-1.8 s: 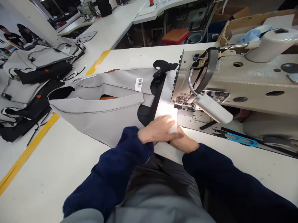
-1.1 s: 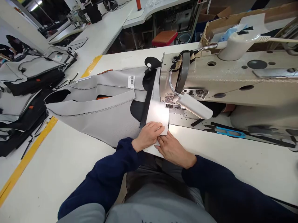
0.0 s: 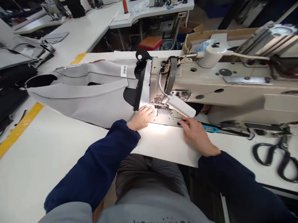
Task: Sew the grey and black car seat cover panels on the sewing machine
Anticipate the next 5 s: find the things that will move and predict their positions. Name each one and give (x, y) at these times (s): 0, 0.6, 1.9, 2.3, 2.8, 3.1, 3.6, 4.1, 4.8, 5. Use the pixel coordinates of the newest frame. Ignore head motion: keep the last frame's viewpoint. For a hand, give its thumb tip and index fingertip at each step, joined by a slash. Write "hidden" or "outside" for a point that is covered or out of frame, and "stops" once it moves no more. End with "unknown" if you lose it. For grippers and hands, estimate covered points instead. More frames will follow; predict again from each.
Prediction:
short black strap: (184, 123) (153, 136) (146, 149) (151, 140) (148, 122) (154, 111) (151, 106) (148, 105) (146, 101) (146, 100)
left hand: (148, 116)/(155, 114) (160, 129)/(160, 130) (154, 132)/(153, 138) (153, 134)/(153, 138) (146, 122)/(147, 123) (151, 110)/(151, 113) (153, 106)/(153, 103) (147, 116)/(154, 112) (149, 108)/(155, 107) (149, 110)/(155, 108)
right hand: (185, 128)/(177, 122) (152, 160)/(145, 160) (163, 148)/(162, 153) (160, 134)/(160, 137) (155, 125)/(153, 126) (152, 122)/(150, 119) (153, 121)/(151, 121) (156, 127)/(153, 126) (155, 122)/(153, 119) (156, 122)/(153, 120)

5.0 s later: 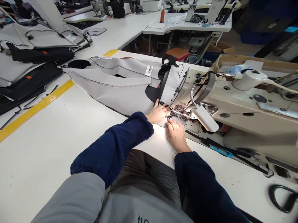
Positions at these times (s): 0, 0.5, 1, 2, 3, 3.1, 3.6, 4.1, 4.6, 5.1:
grey and black car seat cover: (126, 84) (123, 85) (112, 89) (102, 128) (114, 128) (118, 128) stops
short black strap: (163, 104) (169, 106) (136, 116) hidden hidden hidden hidden hidden hidden hidden
left hand: (164, 114)/(170, 114) (163, 95)/(160, 94) (136, 108)/(137, 108) unknown
right hand: (167, 127)/(165, 124) (168, 127)/(167, 127) (176, 139)/(173, 135) (135, 132)/(134, 129) (166, 140)/(164, 132) (168, 138)/(169, 130) (152, 128)/(150, 120) (164, 126)/(164, 122) (163, 127)/(163, 123) (162, 125)/(162, 120)

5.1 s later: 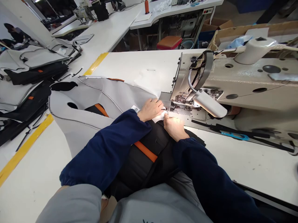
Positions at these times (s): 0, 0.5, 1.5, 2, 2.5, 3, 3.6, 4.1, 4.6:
grey and black car seat cover: (120, 130) (123, 129) (129, 127) (129, 128) (130, 127) (130, 125) (132, 126) (138, 108) (136, 104)
left hand: (163, 110)/(160, 107) (164, 109)/(161, 108) (169, 104)/(168, 104) (170, 105)/(168, 105) (174, 113)/(172, 109) (169, 117)/(168, 120) (155, 145)/(160, 133) (156, 120)/(155, 116) (164, 112)/(168, 116)
right hand: (166, 119)/(166, 114) (169, 119)/(167, 113) (176, 118)/(173, 111) (178, 119)/(175, 114) (179, 116)/(175, 114) (182, 121)/(175, 116) (180, 119)/(175, 113) (175, 124)/(177, 118) (178, 128)/(177, 121)

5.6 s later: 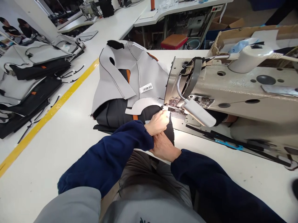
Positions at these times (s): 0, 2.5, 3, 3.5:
grey and black car seat cover: (133, 96) (142, 78) (141, 76) (141, 75)
left hand: (163, 123)/(165, 123) (161, 113)/(161, 105) unknown

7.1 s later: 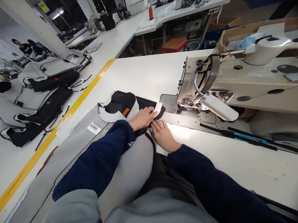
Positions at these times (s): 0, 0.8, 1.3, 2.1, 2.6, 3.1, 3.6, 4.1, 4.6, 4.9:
grey and black car seat cover: (100, 155) (100, 154) (110, 152) (114, 150) (116, 149) (122, 146) (123, 145) (122, 146) (124, 145) (125, 143)
curved grey and black fabric piece: (142, 110) (144, 112) (152, 110) (158, 111) (160, 110) (164, 110) (167, 110) (165, 112) (166, 115) (166, 112)
left hand: (151, 117)/(157, 112) (153, 121)/(160, 117) (162, 118)/(171, 113) (171, 120)/(176, 119) (172, 119)/(173, 118) (170, 118)/(171, 119) (170, 118)/(171, 119) (174, 119)/(175, 119) (169, 125)/(170, 127) (173, 122)/(171, 124)
right hand: (153, 131)/(150, 124) (152, 126)/(150, 125) (166, 126)/(163, 127) (169, 129)/(167, 130) (174, 124)/(171, 128) (179, 122)/(174, 122) (181, 127)/(173, 128) (186, 127)/(175, 124) (183, 138)/(173, 137) (183, 129)/(175, 128)

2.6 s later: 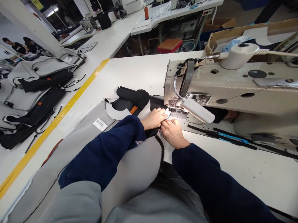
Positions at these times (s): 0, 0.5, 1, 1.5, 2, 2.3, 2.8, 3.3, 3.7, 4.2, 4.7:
grey and black car seat cover: (105, 150) (110, 147) (110, 146) (110, 147) (111, 146) (113, 144) (113, 136) (110, 125) (110, 125) (112, 126) (109, 134)
curved grey and black fabric piece: (151, 110) (155, 111) (157, 111) (156, 113) (156, 116) (157, 112) (158, 110) (156, 101) (155, 99) (156, 97) (156, 97)
left hand: (162, 119)/(164, 119) (160, 119)/(161, 120) (160, 118)/(161, 119) (164, 120)/(165, 119) (159, 126)/(160, 128) (162, 122)/(162, 124) (155, 133)/(159, 127) (155, 120)/(164, 119) (165, 116)/(166, 119) (144, 120)/(136, 118) (173, 156)/(169, 157)
right hand: (164, 125)/(162, 128) (168, 123)/(164, 123) (170, 128)/(162, 128) (174, 128)/(164, 124) (171, 138)/(163, 137) (172, 129)/(164, 129) (174, 125)/(167, 120) (172, 130)/(167, 124) (174, 127)/(168, 120) (172, 139)/(171, 126) (170, 128)/(169, 124)

